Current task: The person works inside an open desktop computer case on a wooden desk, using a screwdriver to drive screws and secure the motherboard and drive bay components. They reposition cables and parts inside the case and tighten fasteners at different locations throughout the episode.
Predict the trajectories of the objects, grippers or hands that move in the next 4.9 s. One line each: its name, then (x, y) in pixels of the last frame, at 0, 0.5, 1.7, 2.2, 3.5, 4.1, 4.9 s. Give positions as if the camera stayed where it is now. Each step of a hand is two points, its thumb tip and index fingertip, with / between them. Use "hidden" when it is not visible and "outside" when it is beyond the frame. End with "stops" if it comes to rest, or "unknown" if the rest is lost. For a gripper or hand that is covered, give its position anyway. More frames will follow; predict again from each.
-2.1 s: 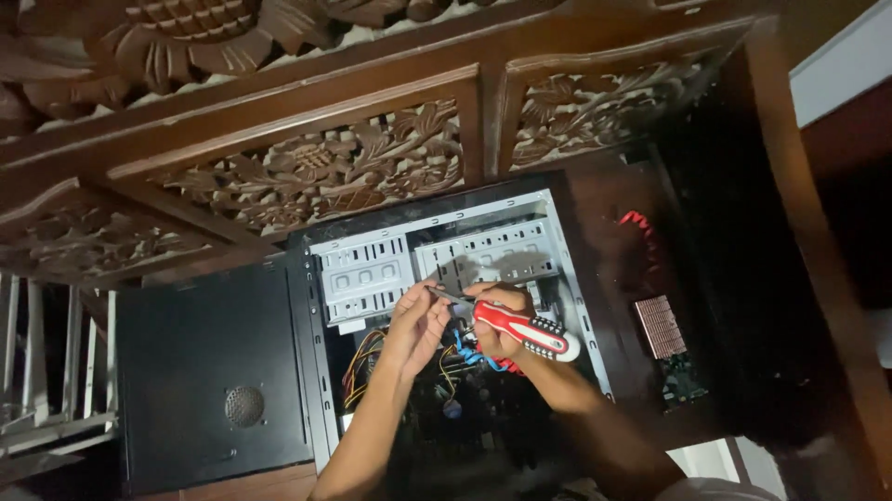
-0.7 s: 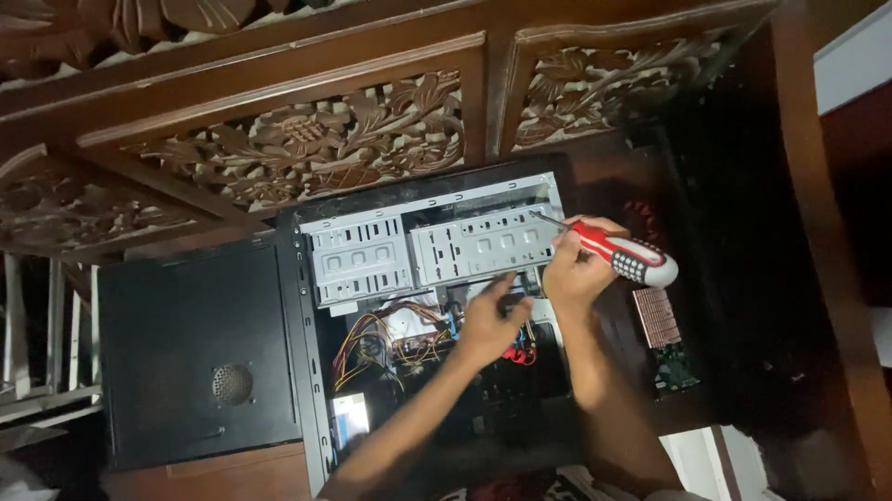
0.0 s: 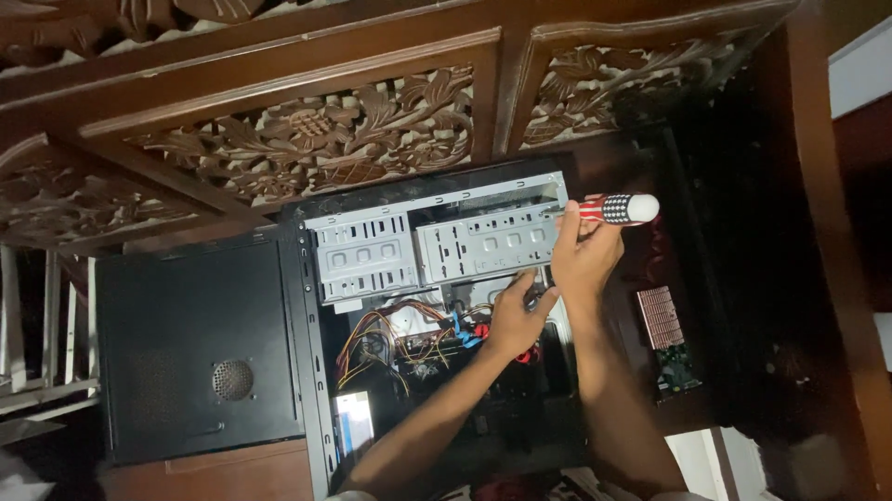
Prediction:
red and white screwdriver: (605, 210) (599, 206) (583, 170) (575, 185) (579, 167) (575, 165) (574, 177)
left hand: (556, 285)/(537, 274) (556, 288)/(535, 272) (557, 296)/(534, 276) (546, 307)/(542, 291) (596, 187)/(598, 138) (588, 178)/(601, 141) (608, 196)/(609, 158)
right hand: (567, 204)/(587, 206) (566, 200)/(583, 201) (559, 205)/(567, 180) (540, 205)/(568, 207) (551, 206)/(558, 195) (551, 202)/(556, 202) (559, 210)/(564, 218)

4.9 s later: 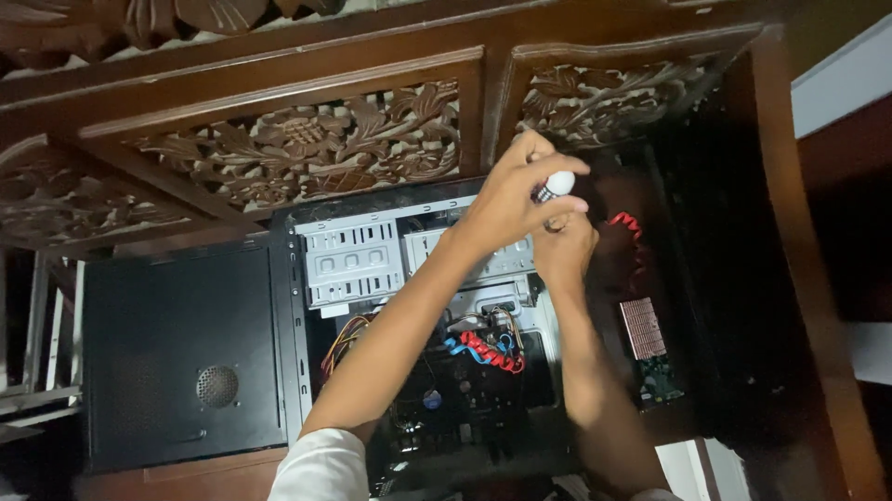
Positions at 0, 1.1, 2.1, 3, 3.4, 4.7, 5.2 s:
red and white screwdriver: (555, 186) (568, 184) (551, 200) (539, 193) (457, 214) (591, 247) (576, 262)
left hand: (584, 202)/(585, 167) (573, 188)/(593, 156) (560, 340)/(561, 321) (564, 353)/(562, 318) (562, 353)/(557, 318) (489, 286)/(491, 275) (473, 282)/(478, 270)
right hand: (543, 219)/(547, 227) (560, 204)/(586, 167) (557, 208)/(550, 179) (533, 202)/(533, 174) (453, 212)/(467, 178) (613, 233)/(619, 218) (589, 255)/(606, 236)

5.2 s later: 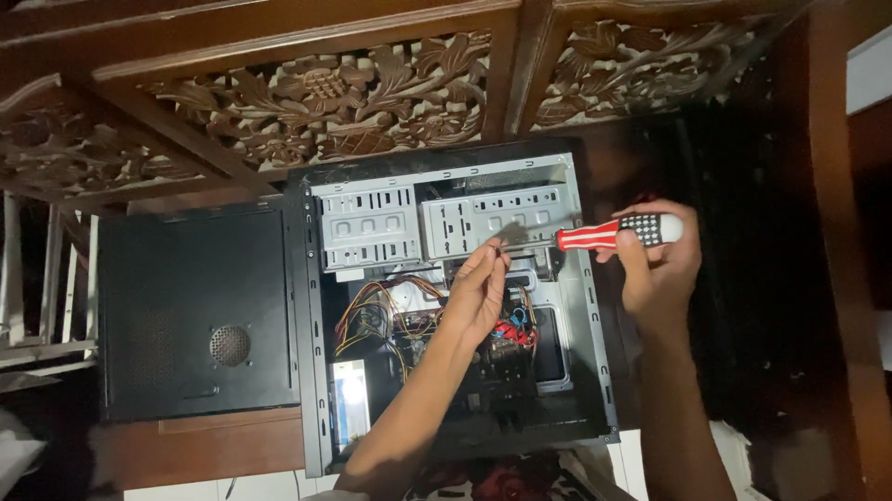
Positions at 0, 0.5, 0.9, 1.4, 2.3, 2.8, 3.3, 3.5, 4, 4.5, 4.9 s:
red and white screwdriver: (605, 235) (586, 246) (586, 255) (592, 255) (619, 229) (614, 224) (607, 222) (603, 221) (591, 213) (587, 200) (599, 203)
small screw: (499, 249) (487, 245) (489, 246) (493, 245) (555, 234) (555, 233) (553, 232) (553, 232) hidden hidden hidden
left hand: (491, 254)/(496, 242) (480, 252)/(487, 240) (482, 250)/(489, 242) (485, 249)/(493, 241) (563, 305)/(550, 273) (560, 299)/(547, 266) (561, 305)/(547, 270) (561, 304)/(549, 271) (566, 314)/(548, 276) (597, 385)/(596, 382) (568, 372)/(577, 374)
right hand: (620, 227)/(638, 209) (592, 251)/(621, 227) (588, 268)/(617, 239) (595, 262)/(624, 237) (610, 233)/(639, 209) (608, 228)/(632, 207) (593, 225)/(620, 201) (587, 225)/(614, 193) (579, 209)/(638, 201) (565, 182)/(593, 178) (638, 194)/(607, 176)

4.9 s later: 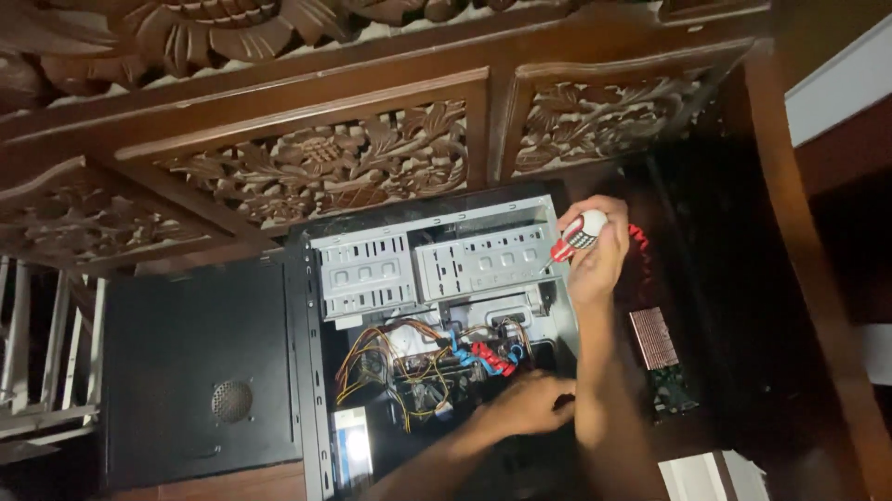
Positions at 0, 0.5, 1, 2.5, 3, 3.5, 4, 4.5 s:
red and white screwdriver: (576, 237) (560, 247) (562, 239) (564, 237) (570, 243) (564, 241) (570, 234) (571, 239)
left hand: (569, 404)/(579, 405) (552, 419)/(545, 421) (548, 416)/(560, 406) (557, 414)/(553, 406) (557, 417)/(549, 409) (548, 410)/(552, 405) (561, 414)/(548, 405) (564, 411)/(556, 402)
right hand: (609, 227)/(581, 212) (542, 248)/(566, 226) (548, 249)/(570, 229) (540, 236)/(565, 247) (542, 235)/(553, 248) (539, 231)/(552, 237) (544, 239)/(554, 254) (546, 233)/(553, 244)

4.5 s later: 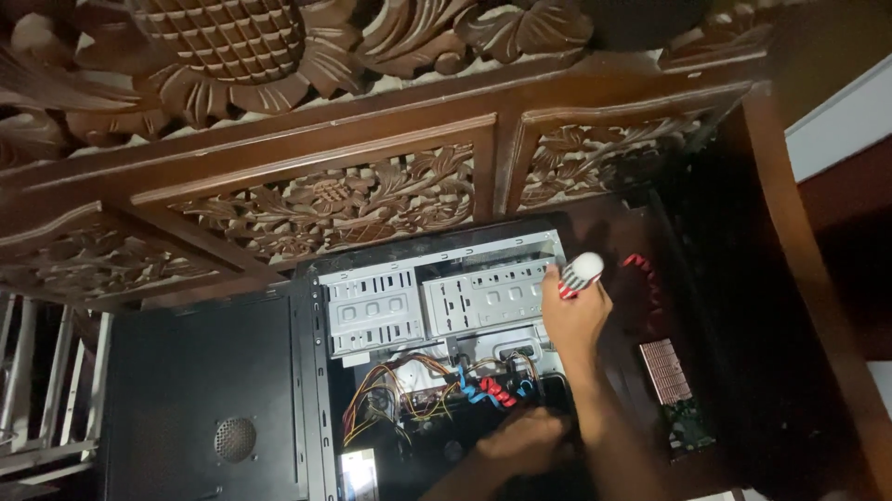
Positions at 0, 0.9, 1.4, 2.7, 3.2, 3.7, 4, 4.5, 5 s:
red and white screwdriver: (578, 276) (575, 272) (572, 263) (568, 263) (570, 267) (572, 266) (560, 254) (562, 258) (564, 270)
left hand: (575, 453)/(567, 442) (575, 453)/(563, 442) (576, 453)/(571, 438) (582, 452)/(555, 440) (563, 454)/(567, 438) (584, 450)/(566, 436) (590, 442)/(538, 431) (574, 452)/(566, 439) (574, 454)/(565, 442)
right hand: (553, 270)/(560, 280) (549, 268)/(564, 273) (555, 279)/(553, 273) (554, 284)/(548, 285) (548, 284)/(548, 277) (554, 288)/(552, 277) (540, 275)/(555, 279) (543, 276)/(545, 264) (538, 281)/(543, 262)

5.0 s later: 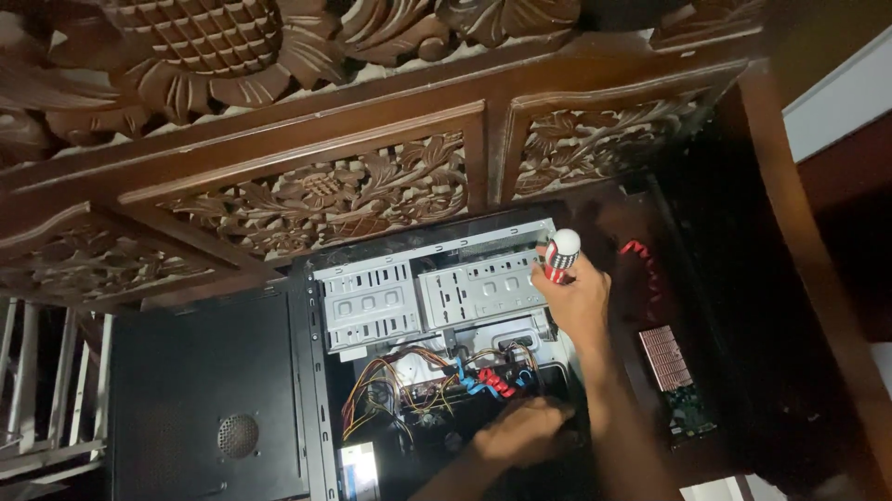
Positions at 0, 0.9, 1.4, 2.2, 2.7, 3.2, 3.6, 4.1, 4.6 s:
right hand: (534, 270)/(539, 250) (544, 265)/(556, 270) (528, 265)/(544, 271) (548, 288)/(574, 221) (556, 284)/(575, 255) (560, 288)/(566, 267) (556, 289)/(571, 268) (542, 262)/(556, 241) (534, 239)/(550, 236)

